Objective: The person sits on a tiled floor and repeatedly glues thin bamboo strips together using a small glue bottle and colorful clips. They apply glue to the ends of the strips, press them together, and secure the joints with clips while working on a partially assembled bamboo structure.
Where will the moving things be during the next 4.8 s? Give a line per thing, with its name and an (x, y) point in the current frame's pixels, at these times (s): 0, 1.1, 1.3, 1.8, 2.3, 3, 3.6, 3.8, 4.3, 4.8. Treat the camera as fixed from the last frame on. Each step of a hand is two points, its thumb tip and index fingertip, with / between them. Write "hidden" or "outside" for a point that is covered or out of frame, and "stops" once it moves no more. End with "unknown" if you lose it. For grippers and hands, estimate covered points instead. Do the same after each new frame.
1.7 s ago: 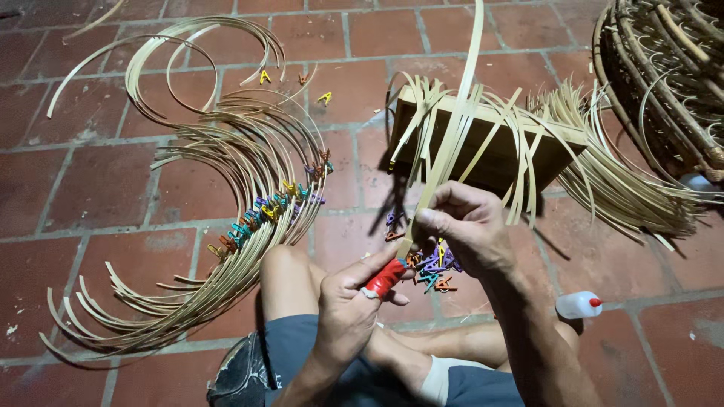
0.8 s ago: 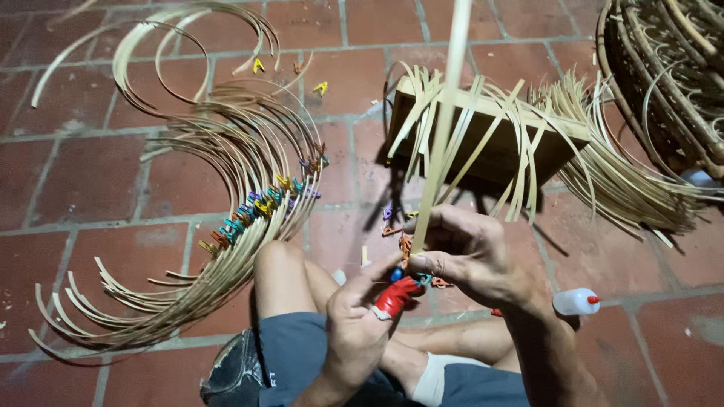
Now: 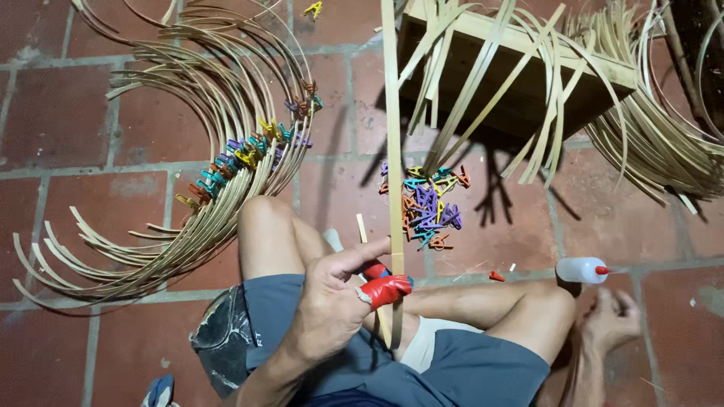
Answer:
white glue bottle with red nozzle: (581, 270) (564, 281) (528, 303) (522, 304) (536, 307) (533, 297) (595, 241) (596, 267) (594, 273) (594, 273)
paired thin bamboo strips: (394, 170) (425, 181) (436, 183) (441, 186) (444, 184) (444, 182) (438, 179) (396, 177) (377, 181) (432, 188)
left hand: (393, 289)/(395, 248) (423, 313)/(417, 262) (430, 316)/(423, 262) (433, 320)/(424, 261) (432, 317)/(427, 259) (438, 319)/(433, 262) (417, 306)/(421, 267) (389, 304)/(388, 264) (387, 307)/(382, 267) (413, 334)/(409, 293)
right hand: (598, 282)/(614, 283) (551, 309)/(593, 259) (524, 331)/(540, 269) (522, 338)/(517, 264) (549, 351)/(517, 261) (531, 335)/(515, 258) (578, 263)/(608, 234) (581, 268)/(613, 259) (497, 275)/(500, 263) (482, 285)/(478, 258)

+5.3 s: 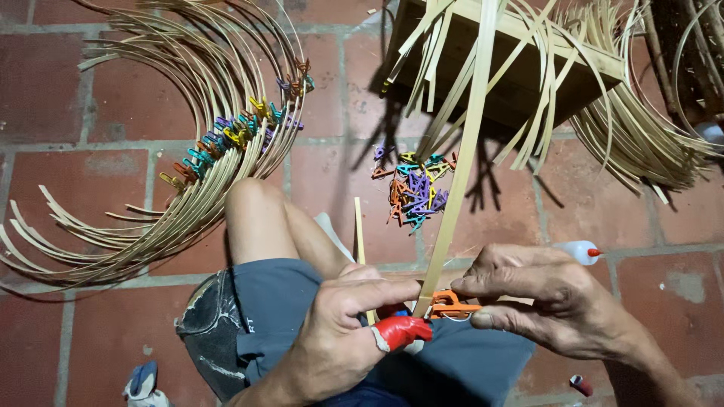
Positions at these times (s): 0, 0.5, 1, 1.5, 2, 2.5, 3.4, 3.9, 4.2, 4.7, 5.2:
paired thin bamboo strips: (464, 170) (467, 164) (437, 149) (458, 163) (528, 184) (445, 175) (145, 177) (187, 155) stops
orange plastic clip: (452, 306) (453, 299) (448, 273) (457, 284) (436, 303) (414, 322) (133, 201) (173, 184) stops
purple plastic clip: (439, 200) (439, 200) (437, 210) (491, 229) (452, 247) (342, 298) (132, 189) (164, 187) stops
left hand: (416, 333)/(424, 291) (406, 325)/(418, 287) (380, 323)/(384, 285) (403, 324)/(402, 299) (423, 352)/(426, 334) (355, 316)/(370, 297) (147, 205)/(156, 201) (147, 209)/(152, 205) (200, 208)/(198, 195) (297, 212)/(300, 200) (307, 213)/(313, 206)
right hand: (476, 324)/(457, 285) (494, 315)/(477, 269) (446, 216)/(444, 203) (479, 227)/(483, 219) (430, 344)/(397, 313) (482, 283)/(474, 189) (468, 257)/(471, 248) (464, 189)/(459, 189) (457, 22)/(458, 43) (446, 12)/(446, 41) (431, 18)/(437, 36)

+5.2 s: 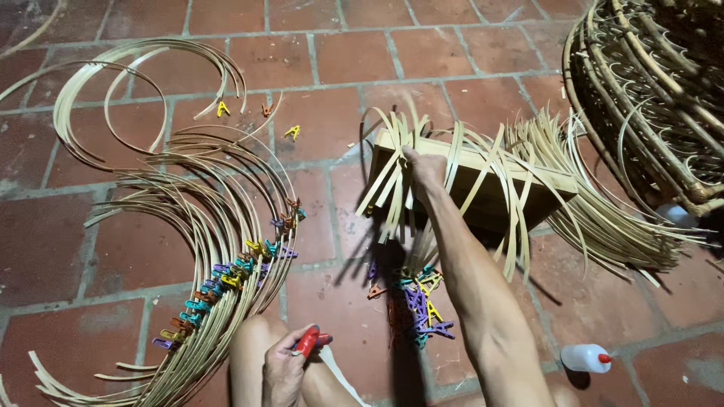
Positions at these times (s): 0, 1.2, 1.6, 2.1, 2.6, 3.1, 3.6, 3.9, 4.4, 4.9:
white glue bottle with red nozzle: (586, 358) (586, 358) (586, 358) (586, 358) (586, 358) (586, 358) (578, 362) (583, 355) (572, 351) outside
long pale bamboo strip: (405, 164) (494, 177) (492, 226) (480, 233) (535, 264) (435, 268) (401, 282) (394, 278) (417, 299) (429, 306)
thin curved bamboo strip: (398, 170) (268, 193) (429, 321) (443, 304) (487, 335) (442, 354) (406, 363) (406, 363) (426, 378) (438, 392)
left hand: (310, 340)/(315, 330) (246, 141)/(256, 112) (382, 399)/(384, 343) outside/(403, 352) outside/(439, 383) outside/(432, 406) outside/(405, 399) outside/(402, 389) outside/(424, 402) outside
right hand: (405, 152)/(413, 166) (480, 335)/(469, 338) (482, 243)/(468, 238) (463, 263)/(450, 255) (467, 393)/(464, 336) outside/(422, 372) (584, 347)/(586, 342) (572, 361)/(606, 353) (559, 367)/(579, 340) outside/(513, 389)

